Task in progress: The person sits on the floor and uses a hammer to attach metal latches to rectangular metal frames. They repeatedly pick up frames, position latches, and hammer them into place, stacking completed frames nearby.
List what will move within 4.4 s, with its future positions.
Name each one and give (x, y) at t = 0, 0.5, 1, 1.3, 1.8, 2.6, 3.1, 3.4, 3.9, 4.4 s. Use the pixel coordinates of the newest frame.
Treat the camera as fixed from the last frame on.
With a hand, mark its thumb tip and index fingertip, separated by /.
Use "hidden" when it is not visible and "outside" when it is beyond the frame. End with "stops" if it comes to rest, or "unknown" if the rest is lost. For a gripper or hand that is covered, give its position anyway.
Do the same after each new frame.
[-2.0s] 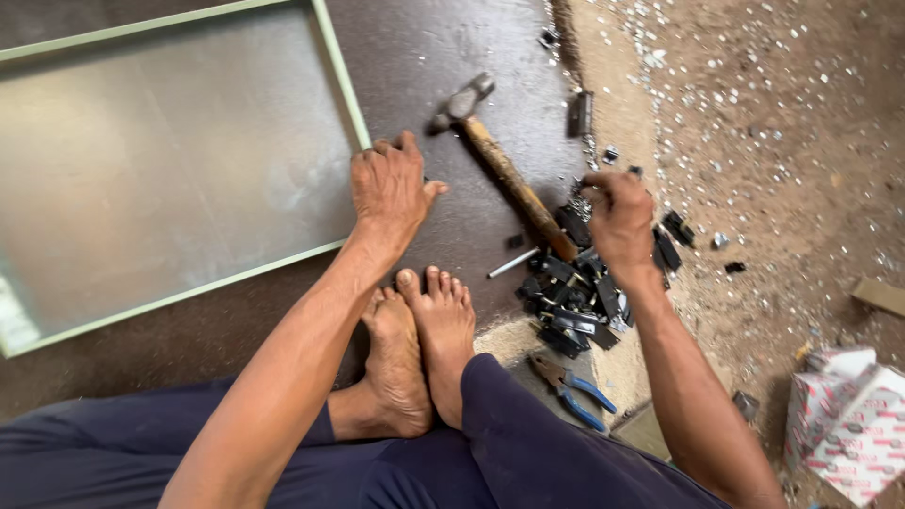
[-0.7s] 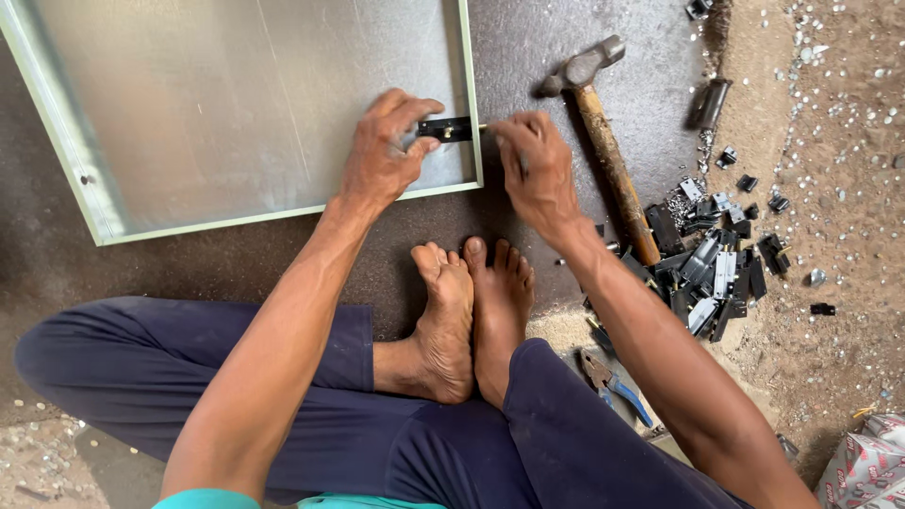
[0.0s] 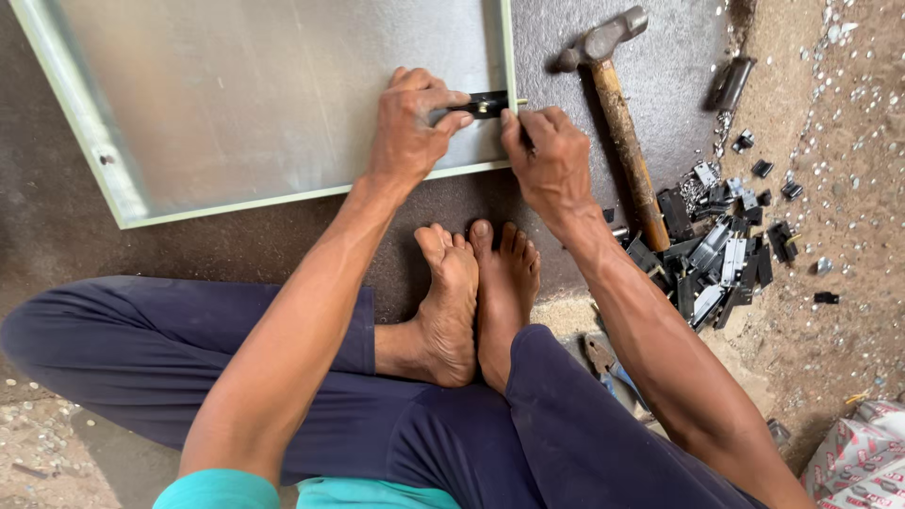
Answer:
wooden-handled hammer: (622, 124) (616, 121) (556, 167) (562, 140) (691, 157) (608, 194) (564, 163) (642, 187) (620, 210) (679, 209)
black metal latch: (481, 105) (494, 108) (495, 108) (495, 111) (492, 112) (492, 112) (492, 112) (491, 119) (502, 116) (510, 127)
thin steel punch: (618, 232) (618, 232) (618, 232) (618, 232) (618, 232) (506, 89) (513, 108) (570, 233) (570, 233) (611, 209)
left hand: (470, 120)/(468, 102) (482, 124)/(472, 107) (484, 120)/(470, 114) (486, 115)/(472, 111) (522, 187)/(535, 170) (510, 88)/(511, 78) (496, 91)/(509, 93) (490, 136)/(491, 111) (486, 123)/(486, 112) (572, 187)/(591, 186)
right hand: (507, 118)/(517, 117) (622, 178)/(653, 171) (567, 235)/(561, 254) (567, 211)/(564, 237) (669, 234)/(648, 263) (623, 257)/(610, 282) (587, 239)/(595, 246) (635, 261)/(630, 280) (616, 273)/(611, 306) (658, 276)/(639, 297)

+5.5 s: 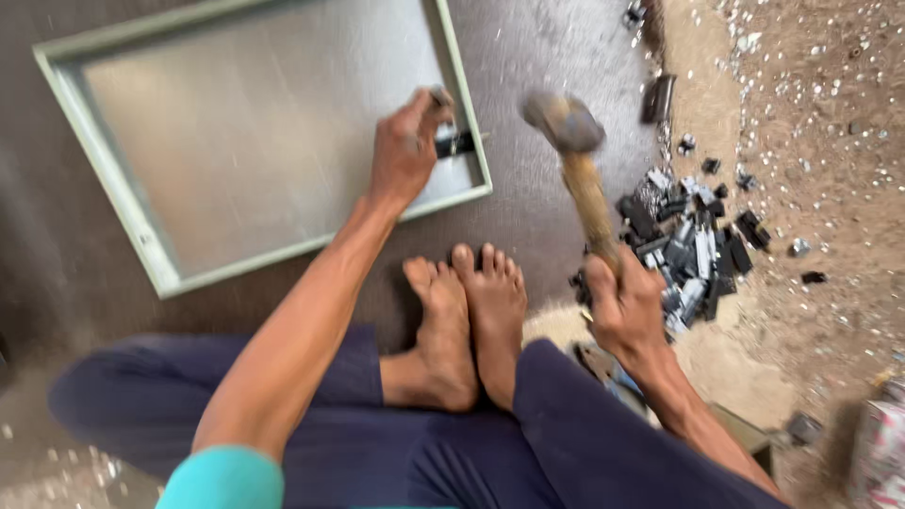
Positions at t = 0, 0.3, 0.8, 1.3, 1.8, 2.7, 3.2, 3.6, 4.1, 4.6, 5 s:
green-edged metal frame: (269, 130) (269, 130) (269, 130) (269, 130) (269, 130) (269, 130) (247, 141) (261, 129) (248, 147) (273, 167) (269, 166)
wooden-handled hammer: (587, 191) (587, 265) (591, 242) (547, 222) (542, 184) (605, 295) (605, 295) (597, 282) (587, 265) (576, 246) (493, 183)
black metal latch: (452, 146) (452, 146) (452, 146) (452, 146) (452, 146) (456, 156) (436, 145) (451, 114) (424, 108) (435, 117) (431, 120)
thin steel punch: (438, 102) (546, 292) stops
thick dark metal cylinder: (658, 99) (658, 99) (490, 55) (452, 138) (453, 136) (500, 244) (523, 296) stops
left hand: (446, 125)/(460, 117) (615, 111)/(582, 122) (496, 65)/(504, 45) (428, 136)/(447, 121) (444, 141)/(451, 115) (451, 157)/(437, 151) (455, 210)/(413, 147) (425, 199)/(398, 192) (415, 195)/(395, 183) (425, 197)/(412, 187) (426, 196)/(415, 188)
right hand: (596, 262)/(597, 271) (593, 319)/(594, 343) (598, 310)/(596, 331) (565, 284)/(556, 291) (562, 251)/(562, 269) (643, 207)/(648, 210) (644, 130)/(649, 144) (523, 201)/(521, 188) (503, 215)/(512, 185) (591, 288)/(602, 278) (520, 250)/(524, 265)

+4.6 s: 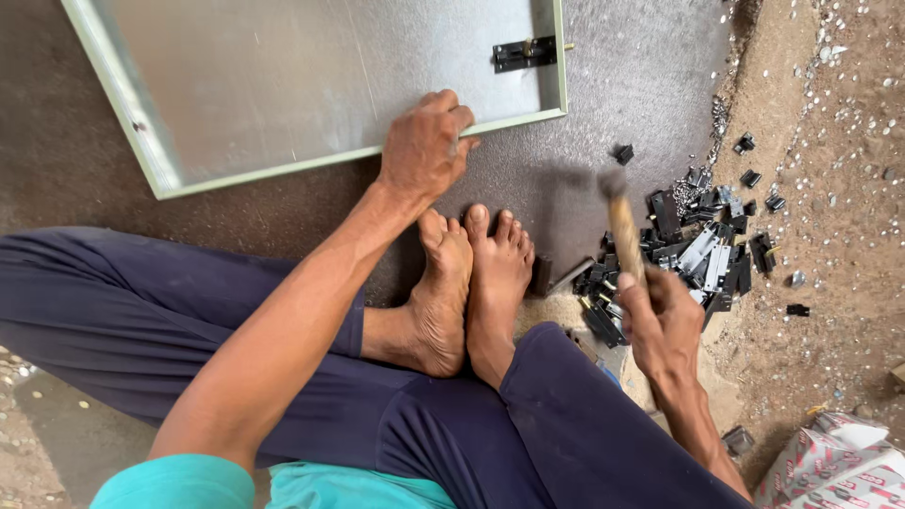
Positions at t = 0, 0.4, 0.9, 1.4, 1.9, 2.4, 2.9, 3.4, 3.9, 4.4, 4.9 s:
green-edged metal frame: (325, 57) (321, 54) (321, 48) (319, 29) (303, 23) (304, 21) (308, 18) outside outside (299, 13) (277, 23)
wooden-handled hammer: (625, 238) (574, 149) (586, 147) (566, 152) (601, 150) (736, 114) (620, 189) (612, 203) (647, 239) stops
black metal latch: (525, 54) (521, 56) (529, 51) (530, 47) (531, 58) (533, 55) (536, 52) (526, 39) outside outside outside
left hand: (477, 142)/(466, 126) (480, 141)/(469, 129) (484, 138)/(475, 123) (496, 150)/(478, 129) (509, 33)/(492, 22) (490, 23)/outside (513, 45)/(489, 34) (470, 134)/(433, 119) (465, 294)/(466, 234) (450, 186)/(414, 167) (610, 239)/(605, 220)
right hand: (629, 284)/(637, 276) (577, 229)/(569, 244) (585, 227)/(576, 257) (583, 226)/(572, 248) (609, 222)/(592, 254) (621, 211)/(598, 224) (616, 252)/(609, 260) (603, 222)/(618, 203) (640, 43)/outside (682, 222)/(699, 207) (687, 227)/(693, 226)

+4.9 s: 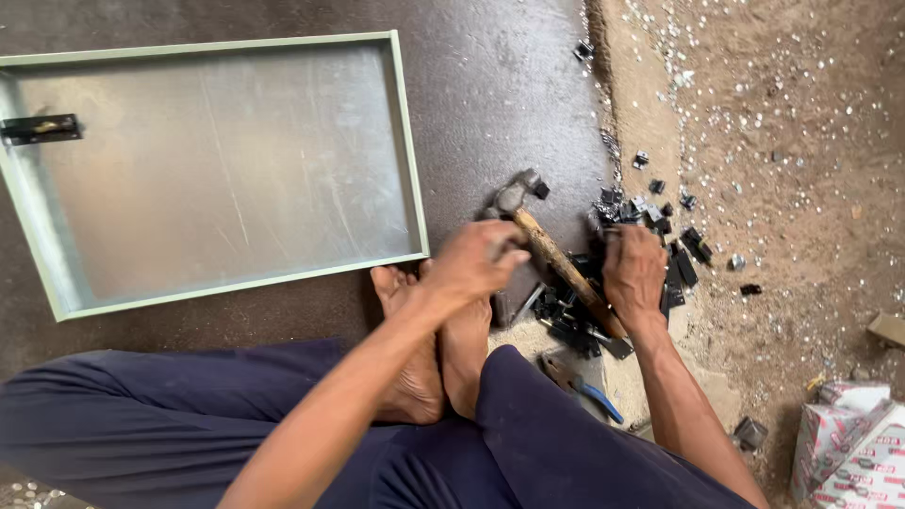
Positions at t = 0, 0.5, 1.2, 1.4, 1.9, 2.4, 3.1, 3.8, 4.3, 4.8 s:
green-edged metal frame: (212, 170) (212, 170) (212, 170) (212, 170) (231, 156) (236, 167) stops
wooden-handled hammer: (557, 260) (557, 260) (557, 260) (557, 260) (557, 260) (523, 210) (475, 140) (538, 90) (602, 164) (522, 196)
black metal latch: hidden (389, 180) (372, 97) (373, 91) (369, 78) (376, 77) (376, 91) (378, 81) stops
thin steel punch: (527, 303) (527, 303) (527, 303) (527, 303) (527, 303) (527, 303) (527, 303) (527, 303) (471, 190) (395, 40)
left hand: (527, 262)/(523, 248) (387, 195)/(381, 167) (376, 116)/(374, 89) (371, 116)/(370, 97) (383, 118)/(371, 97) (388, 112)/(379, 98) (387, 105)/(378, 106) (384, 101)/(368, 67) (525, 312)/(529, 306) (404, 54)/(405, 33)
right hand: (613, 235)/(619, 233) (569, 230)/(569, 224) (575, 137)/(575, 138) (465, 100)/(460, 93) (408, 115)/(423, 115) (470, 174)/(485, 161) (491, 200)/(508, 223) (546, 168)/(548, 195) (605, 228)/(599, 262) (541, 250)/(547, 276)

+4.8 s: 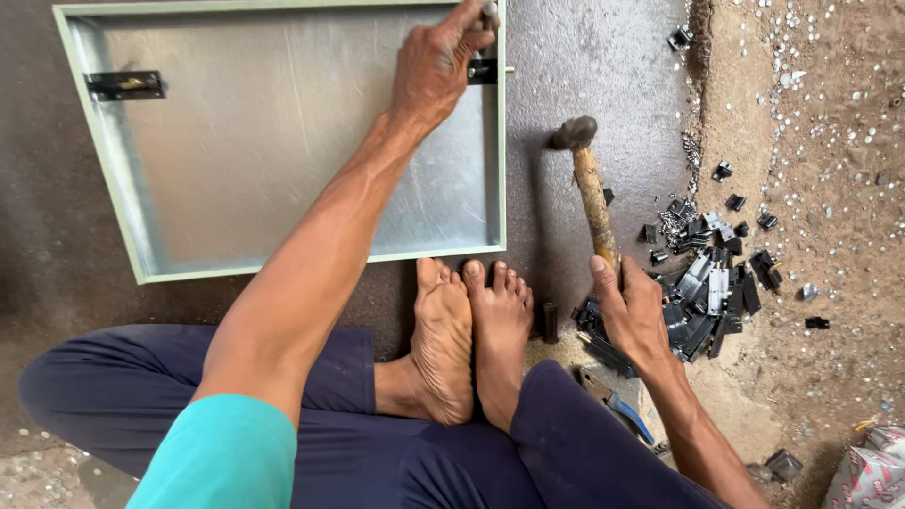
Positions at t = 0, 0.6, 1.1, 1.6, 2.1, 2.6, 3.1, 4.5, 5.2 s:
green-edged metal frame: (297, 141) (297, 141) (297, 141) (297, 141) (297, 141) (297, 141) (297, 141) (289, 107) (321, 123)
wooden-handled hammer: (593, 201) (574, 118) (640, 172) (615, 211) (618, 155) (653, 80) (604, 229) (602, 212) (612, 248)
black metal latch: (124, 86) (124, 86) (124, 86) (124, 86) (124, 86) (124, 86) (124, 86) (90, 70) (143, 108)
black metal latch: (479, 72) (479, 72) (479, 72) (479, 72) (479, 72) (479, 72) hidden (480, 0) (470, 29)
thin steel punch: (489, 17) (500, 54) (533, 94) hidden hidden hidden hidden hidden hidden
thick dark metal cylinder: (549, 321) (549, 321) (549, 321) (550, 186) (501, 48) (500, 30) (487, 75) (568, 177) (568, 177)
left hand: (492, 33)/(496, 9) (488, 61)/(497, 41) (496, 108)/(514, 86) (544, 206)/(551, 188) (484, 56)/(494, 29) (482, 51)/(494, 17) (487, 64)/(489, 62) (382, 142)/(344, 158) (420, 239)/(392, 243)
right hand: (603, 261)/(604, 288) (597, 196)/(600, 221) (645, 239)/(628, 259) (626, 267)/(623, 305) (631, 231)/(616, 268) (626, 188)/(609, 202) (613, 273)/(621, 286) (511, 123)/(498, 110) (619, 291)/(656, 274)

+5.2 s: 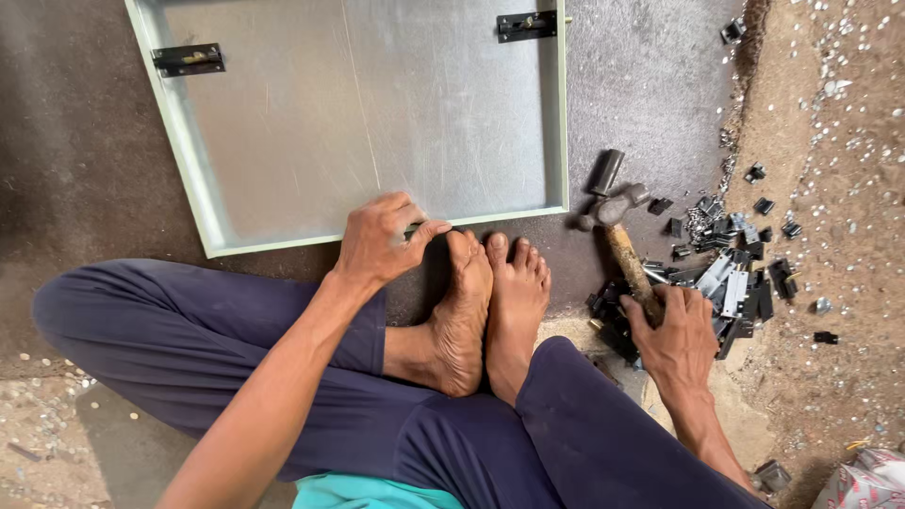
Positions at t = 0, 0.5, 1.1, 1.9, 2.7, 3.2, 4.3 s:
green-edged metal frame: (361, 99) (341, 103) (355, 115) (348, 110) (357, 127) (356, 154) outside
wooden-handled hammer: (626, 259) (588, 155) (568, 141) (602, 107) (703, 74) (628, 185) (537, 186)
black metal latch: (188, 59) (183, 59) (185, 67) (184, 68) (194, 89) (200, 105) hidden
black metal latch: (527, 25) (521, 36) (528, 39) (526, 40) (522, 60) (535, 70) outside
left hand: (447, 228)/(416, 228) (513, 19)/(482, 4) (502, 46)/(477, 16) (494, 60)/outside (500, 56)/outside (519, 63)/outside outside
right hand: (627, 300)/(665, 289) (594, 245)/(593, 255) (575, 213)/(570, 248) (593, 204)/(583, 232) (648, 208)/(607, 234) (633, 253)/(637, 246) (67, 275)/(22, 229)

